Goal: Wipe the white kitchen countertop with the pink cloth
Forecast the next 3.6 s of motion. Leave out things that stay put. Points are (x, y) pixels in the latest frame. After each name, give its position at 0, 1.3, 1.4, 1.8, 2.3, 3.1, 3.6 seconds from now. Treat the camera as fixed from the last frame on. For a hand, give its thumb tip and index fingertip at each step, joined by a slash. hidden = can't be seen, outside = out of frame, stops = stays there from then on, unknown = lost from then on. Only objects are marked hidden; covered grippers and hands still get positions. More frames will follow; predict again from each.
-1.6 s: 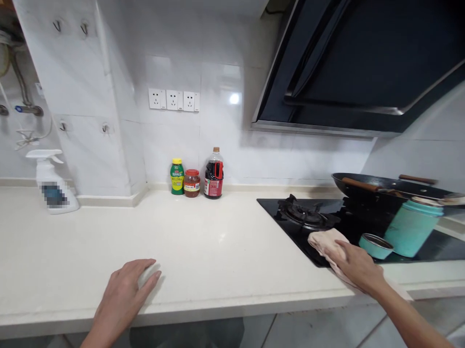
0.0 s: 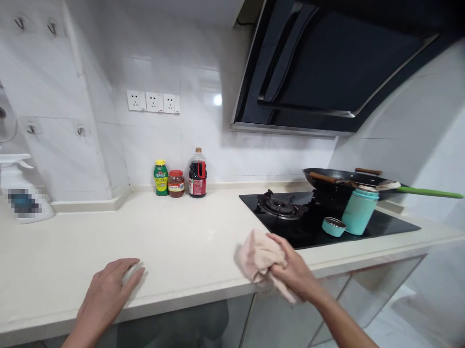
pink cloth: (263, 259) (266, 246) (263, 244) (241, 217) (190, 214) (245, 224) (239, 235)
right hand: (277, 265)/(270, 235) (265, 249)/(262, 240) (261, 249)/(260, 239) (233, 218)/(238, 209) (180, 218)/(184, 208) (242, 233)/(237, 229) (233, 241)/(238, 229)

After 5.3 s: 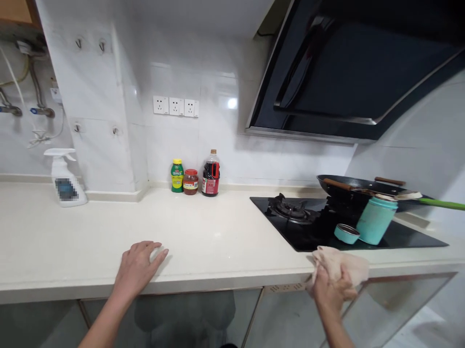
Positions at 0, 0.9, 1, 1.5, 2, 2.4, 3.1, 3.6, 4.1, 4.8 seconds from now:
pink cloth: (338, 268) (206, 285) (231, 275) (250, 269) (200, 275) (169, 280) (253, 249) (223, 215) (141, 230) (237, 225)
left hand: (164, 252)/(161, 249) (161, 254)/(160, 251) (161, 255)/(159, 251) (161, 255)/(160, 250) (163, 253)/(162, 248) (155, 251)/(157, 249) (123, 252)/(125, 248) (115, 254)/(117, 249) (109, 251)/(111, 246) (109, 249)/(111, 246)
right hand: (310, 271)/(336, 268) (220, 282)/(224, 257) (242, 265)/(241, 249) (258, 270)/(260, 254) (216, 296)/(206, 261) (188, 295)/(175, 269) (258, 259)/(259, 250) (215, 214)/(221, 208) (133, 234)/(137, 222) (230, 223)/(234, 219)

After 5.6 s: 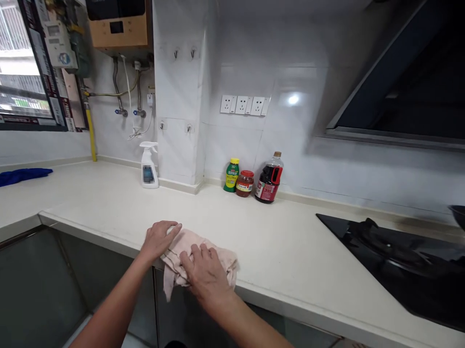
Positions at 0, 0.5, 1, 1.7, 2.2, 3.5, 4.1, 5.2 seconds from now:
pink cloth: (193, 258) (289, 300) (298, 301) (312, 303) outside (287, 261) (271, 264) (188, 212)
right hand: (189, 274)/(183, 254) (302, 316)/(288, 298) (295, 320)/(284, 296) (324, 314)/(315, 294) outside (307, 246)/(307, 236) (273, 268)/(264, 249) (181, 212)/(184, 206)

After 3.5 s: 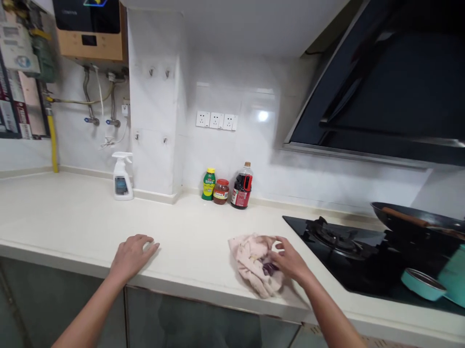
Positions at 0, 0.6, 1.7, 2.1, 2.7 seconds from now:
pink cloth: (256, 263) (243, 269) (164, 224) (179, 239) (141, 258)
left hand: (156, 245)/(153, 244) (155, 247)/(154, 244) (147, 243)/(148, 233) (139, 242)/(141, 232) (127, 239)/(135, 233)
right hand: (271, 247)/(272, 238) (245, 272)/(238, 255) (157, 225)/(160, 218) (179, 240)/(179, 234) (128, 264)/(130, 250)

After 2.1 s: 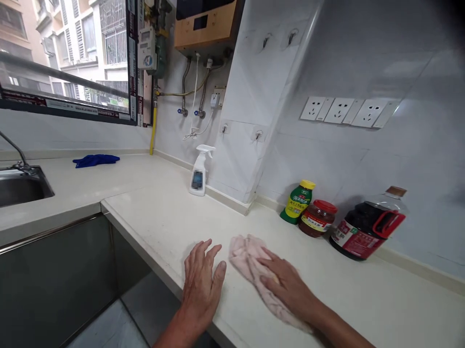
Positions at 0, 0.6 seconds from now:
pink cloth: (260, 271) (219, 287)
left hand: (219, 265)/(222, 249) (209, 258)/(215, 249)
right hand: (262, 274)/(257, 259) (203, 287)/(205, 263)

